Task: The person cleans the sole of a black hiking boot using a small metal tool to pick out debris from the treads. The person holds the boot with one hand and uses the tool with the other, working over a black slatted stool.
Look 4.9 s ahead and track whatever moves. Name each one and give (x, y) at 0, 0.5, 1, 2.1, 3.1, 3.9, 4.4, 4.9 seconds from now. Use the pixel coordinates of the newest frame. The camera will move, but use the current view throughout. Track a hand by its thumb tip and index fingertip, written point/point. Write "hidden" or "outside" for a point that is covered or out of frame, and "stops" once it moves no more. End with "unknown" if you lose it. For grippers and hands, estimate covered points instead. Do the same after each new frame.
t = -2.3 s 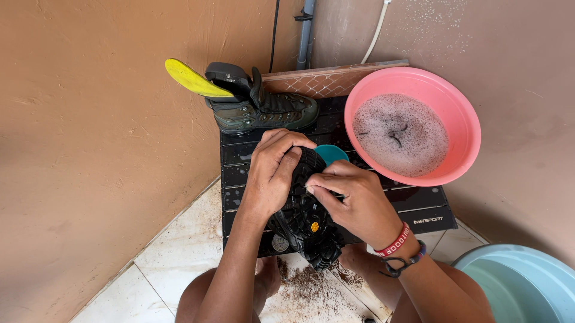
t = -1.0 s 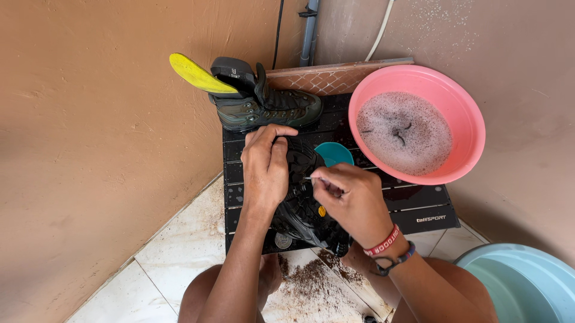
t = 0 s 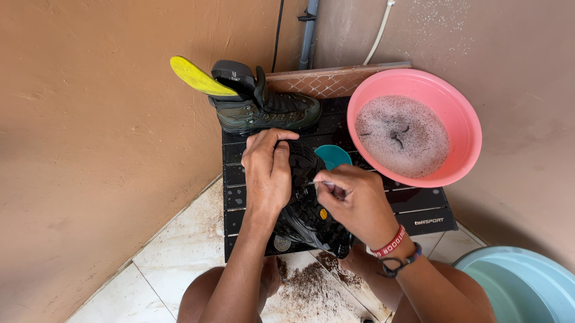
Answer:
left hand: (278, 148)/(298, 137) (278, 144)/(301, 135) (278, 142)/(299, 136) (271, 137)/(286, 140) (274, 137)/(290, 140) (284, 137)/(303, 140) (281, 140)/(304, 140) (277, 139)/(299, 139)
right hand: (320, 185)/(313, 184) (320, 185)/(315, 190) (322, 193)/(321, 194) (319, 188)/(319, 189) (324, 186)/(322, 187) (320, 187)/(323, 189) (321, 188)/(323, 192) (323, 189)/(326, 193)

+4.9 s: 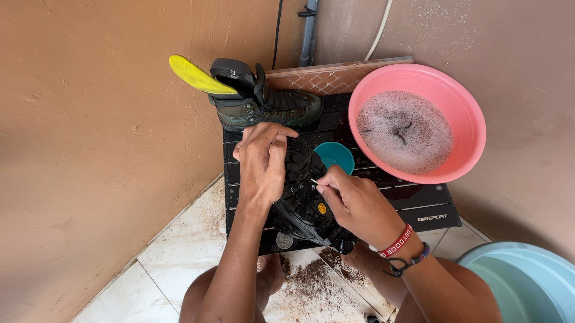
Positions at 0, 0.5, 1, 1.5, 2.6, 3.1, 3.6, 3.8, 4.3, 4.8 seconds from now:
small metal pick tool: (316, 182) (311, 181) (313, 180) (313, 183) (318, 181) (326, 190) (326, 189) (325, 189) (324, 187) (326, 183)
left hand: (277, 136)/(299, 136) (282, 138)/(303, 136) (282, 136)/(302, 136) (277, 135)/(301, 136) (280, 140)/(303, 140) (289, 143)/(313, 140) (283, 137)/(306, 137) (286, 137)/(305, 138) (284, 135)/(301, 137) (282, 137)/(299, 138)

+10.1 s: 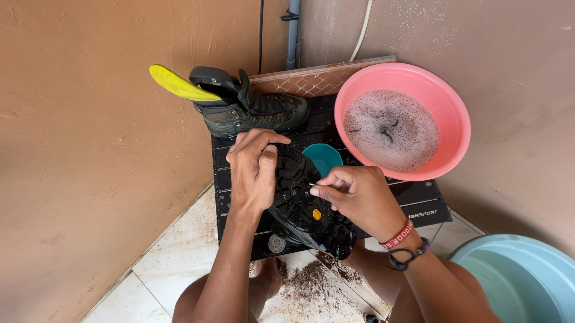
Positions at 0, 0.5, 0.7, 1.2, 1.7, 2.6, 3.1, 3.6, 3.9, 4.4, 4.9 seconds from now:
black hiking boot with yellow sole logo: (296, 198) (294, 201) (293, 201) (295, 200) (297, 201) (300, 201) (304, 208) (304, 208) (303, 208) (291, 197) (294, 196)
small metal pick tool: (315, 185) (298, 195) (297, 194) (297, 194) (297, 197) (298, 200) (300, 189) (301, 186) (301, 188) (295, 187) (293, 193)
left hand: (266, 144)/(291, 141) (265, 145)/(289, 142) (263, 146)/(287, 143) (268, 148)/(290, 143) (270, 151)/(296, 143) (277, 154)/(299, 144) (282, 160)/(306, 147) (282, 161)/(306, 147) (281, 161)/(305, 146) (247, 141)/(275, 140) (252, 139)/(276, 140)
right hand: (315, 192)/(317, 187) (304, 197)/(300, 192) (312, 197)/(298, 191) (310, 193)/(295, 189) (311, 193)/(305, 201) (307, 200)/(298, 203) (300, 192)/(291, 189) (299, 189)/(291, 187) (299, 188)/(290, 189) (303, 189)/(300, 183) (297, 197)/(296, 198)

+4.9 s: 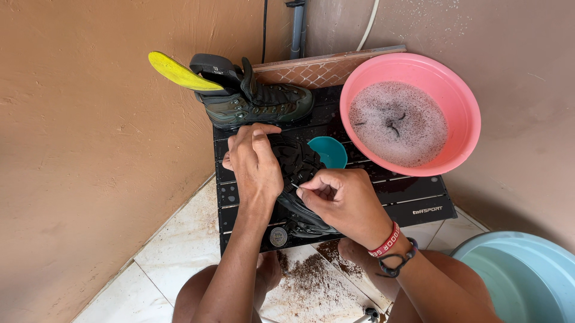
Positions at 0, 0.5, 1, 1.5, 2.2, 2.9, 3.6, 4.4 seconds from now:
left hand: (255, 131)/(280, 132) (261, 130)/(288, 131) (270, 135)/(295, 134) (268, 137)/(295, 135) (257, 133)/(285, 133) (259, 134)/(291, 134) (268, 137)/(297, 137) (268, 136)/(298, 134)
right hand: (301, 191)/(300, 192) (307, 181)/(295, 181) (309, 183)/(299, 188) (308, 183)/(298, 188) (310, 184)/(294, 185) (306, 184)/(293, 187) (304, 187)/(298, 193) (303, 186)/(308, 204)

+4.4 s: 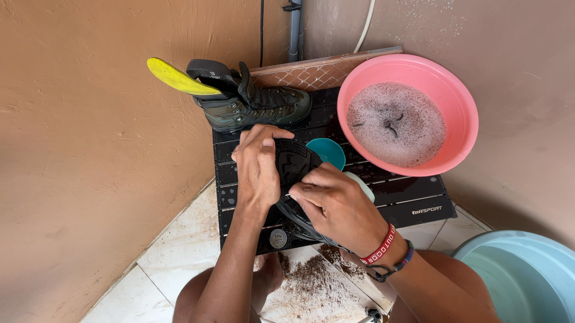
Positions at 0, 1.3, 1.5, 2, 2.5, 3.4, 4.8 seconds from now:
right hand: (299, 188)/(304, 205) (302, 187)/(309, 208) (301, 188)/(312, 209) (301, 189)/(301, 201) (299, 188)/(294, 198) (300, 189)/(294, 197) (306, 186)/(304, 201)

